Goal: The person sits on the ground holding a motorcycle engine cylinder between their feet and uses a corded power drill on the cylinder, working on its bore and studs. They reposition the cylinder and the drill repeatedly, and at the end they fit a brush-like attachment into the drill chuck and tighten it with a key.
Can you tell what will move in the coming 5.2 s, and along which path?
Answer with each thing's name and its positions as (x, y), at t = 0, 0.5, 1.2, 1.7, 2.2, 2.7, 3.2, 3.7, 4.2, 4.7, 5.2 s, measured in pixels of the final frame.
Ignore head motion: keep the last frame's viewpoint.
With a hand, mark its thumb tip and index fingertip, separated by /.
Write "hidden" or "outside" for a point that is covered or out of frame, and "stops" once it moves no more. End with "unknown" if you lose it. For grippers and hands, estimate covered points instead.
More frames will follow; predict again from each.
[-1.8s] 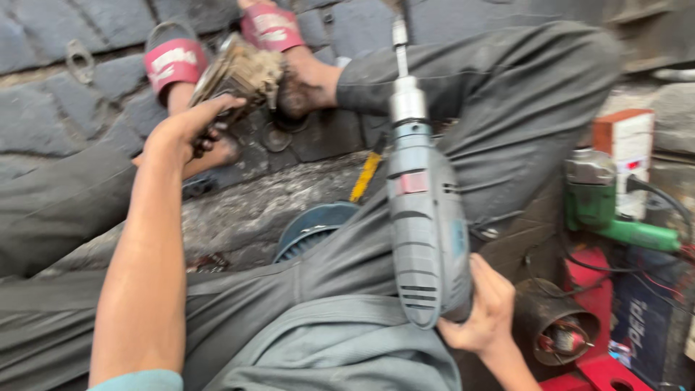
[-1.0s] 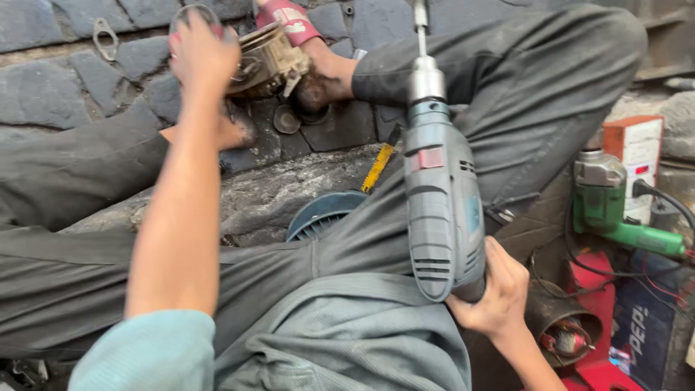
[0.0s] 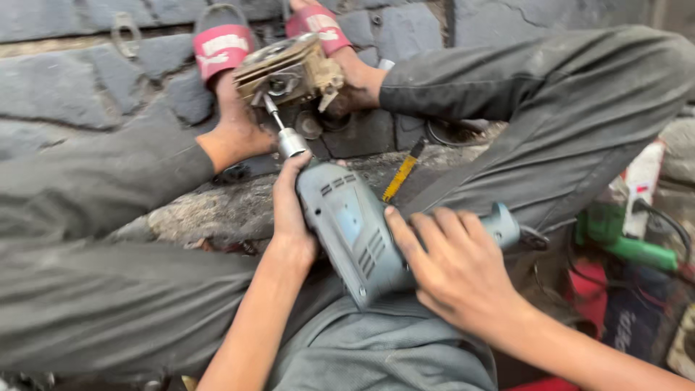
grey corded power drill: (353, 228) (366, 208) (357, 179) (374, 183) (316, 201) (309, 204) (325, 190) (320, 184) (318, 173) (330, 167) (328, 184)
left hand: (307, 148)/(340, 157) (304, 132)/(338, 144) (298, 112)/(332, 122) (310, 122)/(343, 135) (279, 133)/(314, 142) (280, 135)/(327, 150) (283, 127)/(322, 137) (279, 119)/(321, 134) (275, 108)/(325, 120) (284, 109)/(317, 115) (288, 121)/(330, 131)
right hand: (423, 278)/(388, 199) (438, 273)/(411, 187) (426, 238)/(403, 161) (432, 239)/(407, 157) (358, 260)/(361, 192) (346, 273)/(349, 205) (359, 256)/(363, 194) (355, 249)/(360, 183) (358, 240)/(359, 179) (362, 232)/(360, 184) (362, 253)/(364, 187)

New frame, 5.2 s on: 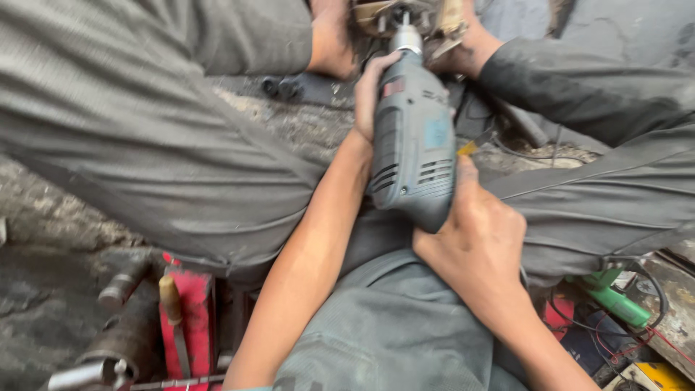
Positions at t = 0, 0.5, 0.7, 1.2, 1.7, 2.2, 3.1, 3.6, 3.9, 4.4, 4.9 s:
grey corded power drill: (415, 136) (459, 154) (480, 157) (392, 77) (408, 89) (529, 226) (520, 239) (532, 227) (531, 157) (486, 62) (473, 50)
finned engine cylinder head: (407, 18) (407, 18) (407, 18) (407, 18) (407, 18) (407, 18) (342, 24) (340, 27) (343, 31) (346, 38) (334, 41)
left hand: (393, 51)/(434, 80) (425, 59)/(458, 77) (433, 44)/(466, 55) (369, 16)/(354, 14) (390, 19)/(372, 7) (490, 112)/(442, 83) (313, 49)/(293, 19) (296, 50)/(288, 23) (297, 57)/(291, 27) (301, 69)/(297, 41) (289, 68)/(279, 34)
right hand: (427, 219)/(464, 151) (479, 238)/(500, 164) (510, 248)/(533, 164) (451, 109)/(444, 58) (461, 135)/(454, 79) (504, 284)/(555, 237) (496, 286)/(535, 253) (542, 304)/(536, 260) (558, 257)/(526, 218) (517, 146)/(500, 137) (521, 129)/(504, 123)

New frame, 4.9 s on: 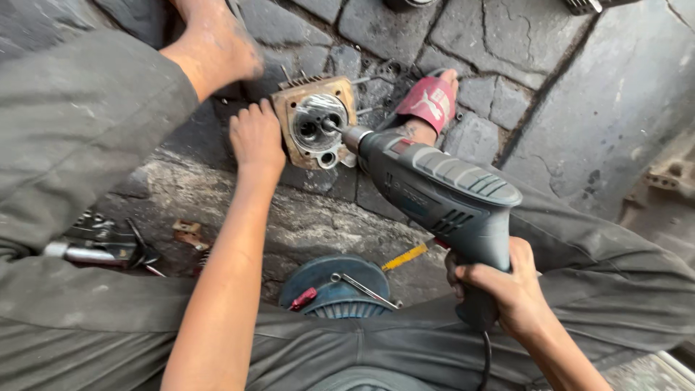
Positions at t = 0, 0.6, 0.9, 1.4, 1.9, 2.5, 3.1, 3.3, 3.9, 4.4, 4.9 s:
grey corded power drill: (434, 190) (449, 194) (441, 198) (440, 203) (447, 204) (458, 195) (432, 209) (442, 188) (433, 180) (425, 176) (423, 179)
finned engine cylinder head: (315, 123) (326, 119) (325, 121) (327, 119) (328, 117) (328, 116) (324, 122) (321, 111) (328, 112) stops
left hand: (267, 137)/(263, 107) (275, 118)/(274, 109) (274, 119)/(273, 107) (274, 119)/(272, 108) (276, 117)/(275, 106) (279, 123)/(276, 107) (277, 125)/(275, 114) (286, 129)/(273, 96) (371, 190)/(362, 142) (372, 189)/(366, 154) (377, 167)/(371, 123)
right hand: (464, 273)/(451, 257) (466, 267)/(466, 264) (458, 274)/(466, 274) (458, 278)/(465, 277) (459, 290)/(459, 280) (472, 280)/(468, 271) (448, 287)/(450, 271) (450, 265)/(443, 253) (435, 232)/(425, 220) (422, 223)/(421, 225) (427, 244)/(418, 236)

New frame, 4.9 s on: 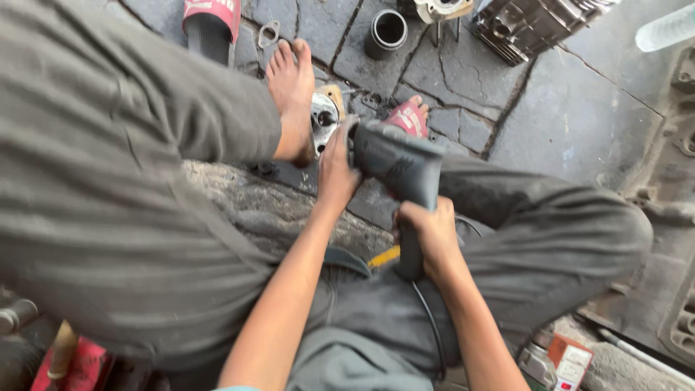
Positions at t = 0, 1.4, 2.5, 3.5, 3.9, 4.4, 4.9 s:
grey corded power drill: (396, 161) (411, 193) (420, 188) (422, 198) (425, 195) (422, 192) (421, 186)
left hand: (362, 162)/(354, 119) (367, 151)/(368, 139) (372, 151)/(373, 137) stops
right hand: (401, 210)/(395, 209) (416, 261)/(412, 244) (424, 252)/(418, 237) (432, 273)/(424, 252) (428, 268)/(423, 243) (425, 271)/(420, 249) (425, 244)/(418, 230)

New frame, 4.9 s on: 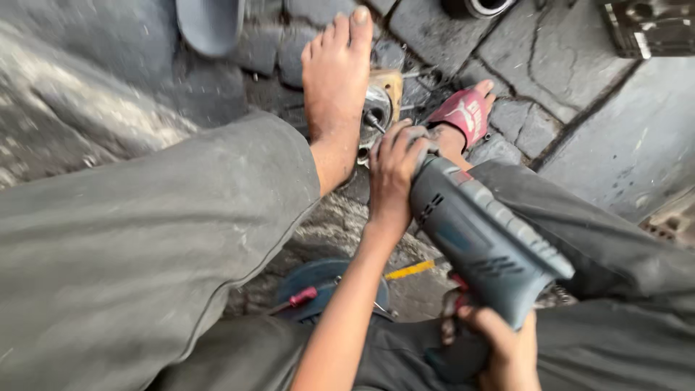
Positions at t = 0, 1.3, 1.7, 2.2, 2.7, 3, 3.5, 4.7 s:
grey corded power drill: (478, 234) (479, 252) (463, 222) (459, 223) (421, 226) (455, 219) (501, 160) (388, 216)
left hand: (420, 159)/(429, 142) (441, 174)/(455, 157) (410, 160)/(425, 144) (427, 154)/(438, 140) (416, 153)/(420, 131) (424, 155)/(433, 119) (441, 151)/(442, 104) (360, 137)/(403, 160)
right hand: (470, 315)/(459, 281) (467, 326)/(479, 301) (451, 288)/(464, 272) (430, 285)/(447, 273) (400, 289)/(442, 258) (438, 279)/(458, 248) (512, 223)/(531, 183) (410, 308)/(449, 225)

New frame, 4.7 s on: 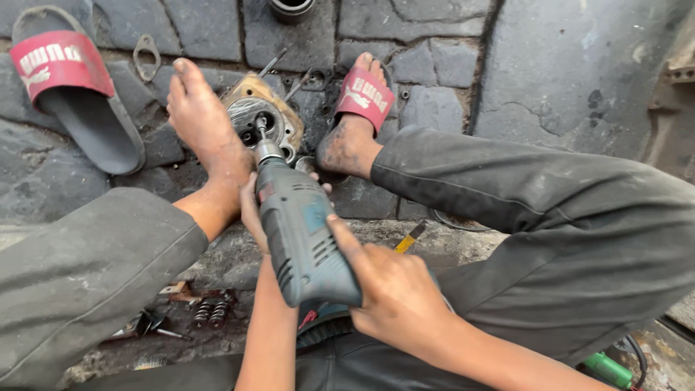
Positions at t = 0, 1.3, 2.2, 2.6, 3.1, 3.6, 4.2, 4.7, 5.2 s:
grey corded power drill: (299, 228) (319, 219) (355, 198) (363, 193) (373, 162) (367, 165) (465, 146) (483, 242) (410, 281)
finned engine cylinder head: (262, 117) (262, 117) (262, 117) (262, 117) (262, 117) (262, 117) (249, 134) (264, 152) (263, 167)
left hand: (250, 175)/(305, 170) (259, 162)/(315, 166) (284, 144)/(329, 143) (301, 145)/(335, 149) (317, 118)/(350, 109) (295, 108)/(333, 99) (271, 80)/(208, 50) (294, 172)/(296, 127) (279, 210)/(298, 168)
right hand: (358, 300)/(338, 212) (362, 285)/(361, 192) (385, 259)/(388, 182) (385, 254)/(394, 184) (387, 225)/(394, 191) (389, 232)/(394, 199) (453, 243)/(471, 208) (465, 335)/(481, 280) (432, 368)/(434, 326)

